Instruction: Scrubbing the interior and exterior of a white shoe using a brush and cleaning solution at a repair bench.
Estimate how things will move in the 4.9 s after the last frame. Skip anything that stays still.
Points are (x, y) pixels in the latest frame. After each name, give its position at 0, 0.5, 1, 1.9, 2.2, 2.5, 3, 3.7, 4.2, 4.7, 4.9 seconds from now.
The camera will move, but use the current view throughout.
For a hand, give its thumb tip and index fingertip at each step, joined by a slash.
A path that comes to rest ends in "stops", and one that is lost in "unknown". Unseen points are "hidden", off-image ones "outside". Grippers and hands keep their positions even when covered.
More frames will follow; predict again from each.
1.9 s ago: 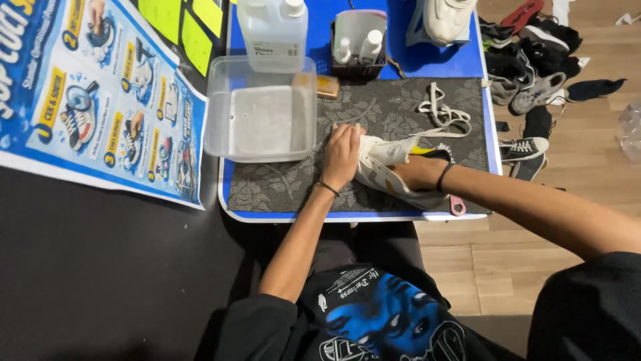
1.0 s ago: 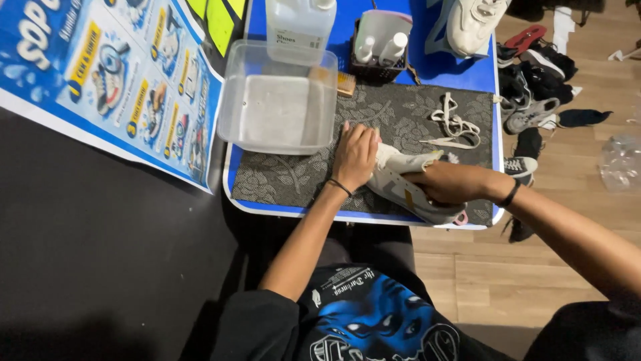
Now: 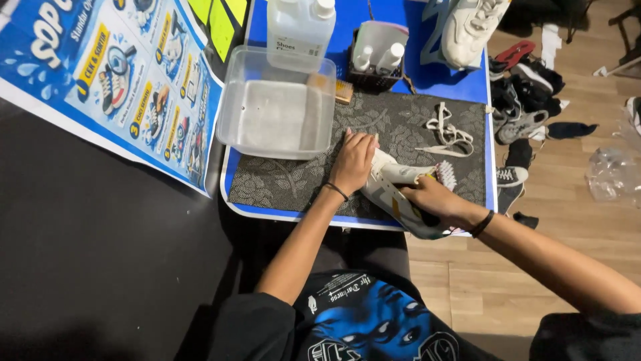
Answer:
white unlaced sneaker: (397, 190) (395, 191) (401, 191) (400, 191) (399, 186) (401, 189) (405, 192) (371, 190) stops
yellow and gray cloth: (413, 185) (430, 199) (444, 90) (396, 120) stops
left hand: (376, 142)/(377, 145) (374, 144)/(375, 147) (377, 144)/(377, 147) (399, 167)/(403, 158) (439, 198)/(447, 173) (407, 179)/(432, 169) (396, 196)/(429, 171) (373, 164)/(380, 167) (391, 180)/(376, 144) (377, 169)/(365, 153) (372, 172)/(363, 157)
right hand: (390, 190)/(394, 196) (437, 186)/(423, 184) (475, 95)/(456, 74) (425, 195)/(422, 183) (424, 200)/(421, 181) (429, 190)/(424, 179) (434, 179)/(425, 172) (378, 163)/(370, 136) (399, 146)/(397, 132) (385, 139)/(383, 118) (380, 168)/(379, 143)

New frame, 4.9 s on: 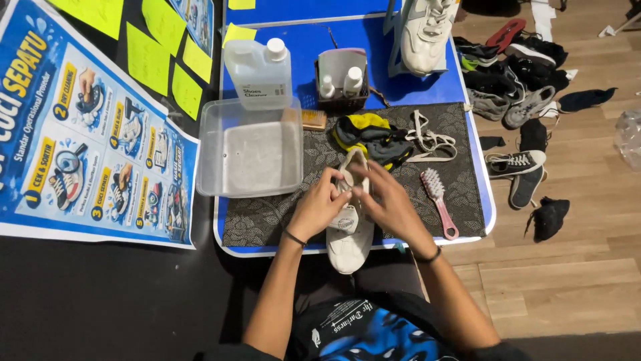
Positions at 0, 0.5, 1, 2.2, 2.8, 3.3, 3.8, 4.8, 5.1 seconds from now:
white unlaced sneaker: (351, 213) (350, 213) (361, 204) (360, 197) (362, 197) (360, 200) (358, 199) (358, 201) (365, 195)
pink brush with white bristles: (439, 203) (439, 203) (439, 203) (438, 198) (399, 188) (363, 178) (359, 175) (330, 156) (265, 168)
left hand: (350, 194)/(341, 179) (345, 205)/(337, 177) (339, 196)/(349, 187) (364, 227)/(367, 221) (374, 225)/(382, 208) (371, 227)/(364, 228) (371, 225)/(364, 227) (371, 218)/(375, 204) (366, 226)/(362, 231)
right hand: (352, 191)/(348, 166) (360, 198)/(367, 189) (386, 183)/(370, 161) (442, 216)/(458, 207) (427, 203)/(422, 202) (369, 189)/(367, 181) (368, 188)/(367, 179) (357, 169)/(352, 156) (288, 174)/(274, 163)

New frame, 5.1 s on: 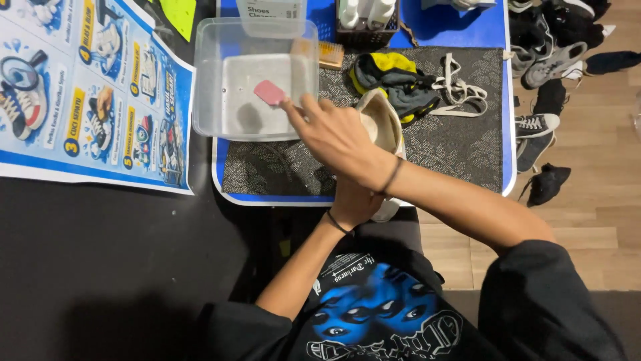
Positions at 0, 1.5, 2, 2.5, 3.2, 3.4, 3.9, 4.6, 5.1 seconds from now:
white unlaced sneaker: (386, 148) (383, 157) (384, 154) (384, 161) (385, 161) (386, 161) (386, 161) (387, 158) (384, 155)
pink brush with white bristles: (288, 106) (264, 95) (294, 58) (301, 70) (296, 72) (293, 74) (296, 78) (417, 102) (397, 146)
left hand: (384, 182)/(378, 187) (386, 176)/(383, 181) (388, 169)/(404, 157) (386, 172)/(401, 159) (384, 172)/(402, 163) (385, 171)/(403, 162) (385, 171)/(400, 164) (390, 174)/(398, 154) (400, 182)/(391, 160)
right hand: (306, 117)/(290, 102) (281, 105)/(268, 98) (301, 54)/(303, 57) (299, 69)/(307, 65) (305, 70)/(304, 67) (301, 73)/(301, 72) (300, 79)/(302, 76) (443, 111)/(423, 100) (404, 165)/(397, 145)

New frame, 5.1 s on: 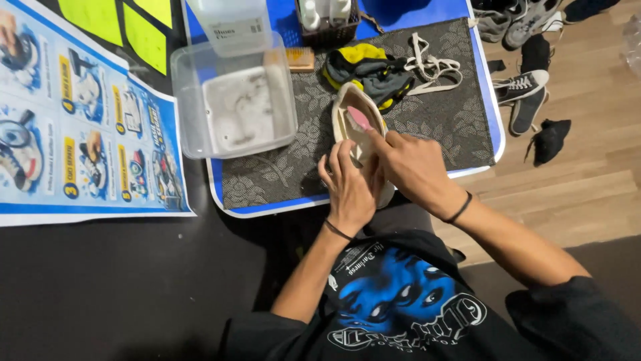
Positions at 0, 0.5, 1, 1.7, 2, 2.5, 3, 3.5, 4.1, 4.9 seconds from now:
pink brush with white bristles: (373, 134) (373, 151) (366, 130) (364, 131) (365, 135) (367, 131) (369, 123) (367, 125) (371, 121) (374, 119)
left hand: (383, 168)/(370, 149) (375, 177)/(370, 151) (345, 146)/(324, 113) (342, 150)/(331, 116) (347, 149)/(339, 116) (349, 145)/(339, 112) (348, 145)/(339, 113) (348, 144)/(338, 112) (345, 144)/(331, 112) (345, 146)/(337, 113)
right hand: (383, 151)/(372, 134) (378, 171)/(378, 165) (359, 147)/(360, 129) (357, 148)/(353, 131) (379, 164)/(361, 144) (381, 159)/(360, 139) (377, 139)/(356, 113) (375, 139)/(357, 121) (372, 130)/(363, 116) (380, 117)/(361, 110)

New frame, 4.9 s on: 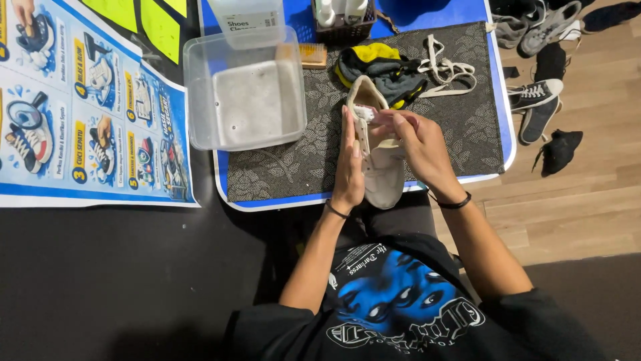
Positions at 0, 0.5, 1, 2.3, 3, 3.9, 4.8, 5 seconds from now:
pink brush with white bristles: (387, 119) (389, 143) (386, 135) (389, 117) (385, 102) (376, 61) (267, 101) (268, 100)
left hand: (355, 145)/(348, 111) (349, 145)/(343, 110) (353, 147)/(344, 114) (360, 147)/(350, 114) (355, 143)/(343, 108) (375, 147)/(361, 124) (365, 148)/(362, 127) (368, 149)/(362, 128)
right hand: (393, 117)/(374, 109) (399, 139)/(379, 130) (393, 129)/(375, 126) (406, 94)/(375, 110) (394, 75)/(369, 101) (379, 27)/(365, 61) (261, 105)/(247, 94) (272, 109)/(272, 111)

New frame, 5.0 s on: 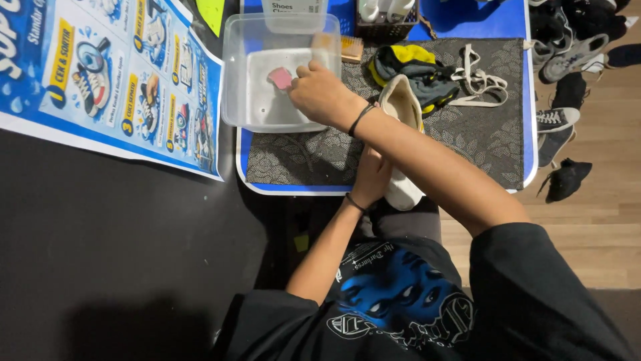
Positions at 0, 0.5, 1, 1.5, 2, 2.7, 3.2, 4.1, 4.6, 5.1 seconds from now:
pink brush with white bristles: (298, 86) (301, 86) (302, 84) (303, 66) (307, 60) (322, 44) (377, 32) (482, 135) stops
left hand: (393, 146)/(389, 126) (391, 144)/(389, 121) (390, 144)/(391, 117) (399, 138)/(380, 101) (392, 140)/(374, 106) (392, 138)/(374, 104) (390, 139)/(374, 107) (398, 110)/(379, 80) (383, 117)/(371, 92) (382, 117)/(370, 90)
right hand: (301, 96)/(301, 98) (297, 106)/(291, 94) (302, 109)/(296, 93) (288, 66)/(298, 71) (296, 57)/(297, 67) (318, 30)/(307, 52) (397, 18)/(382, 22) (500, 138)/(495, 146) (470, 155)/(481, 144) (384, 185)/(430, 140)

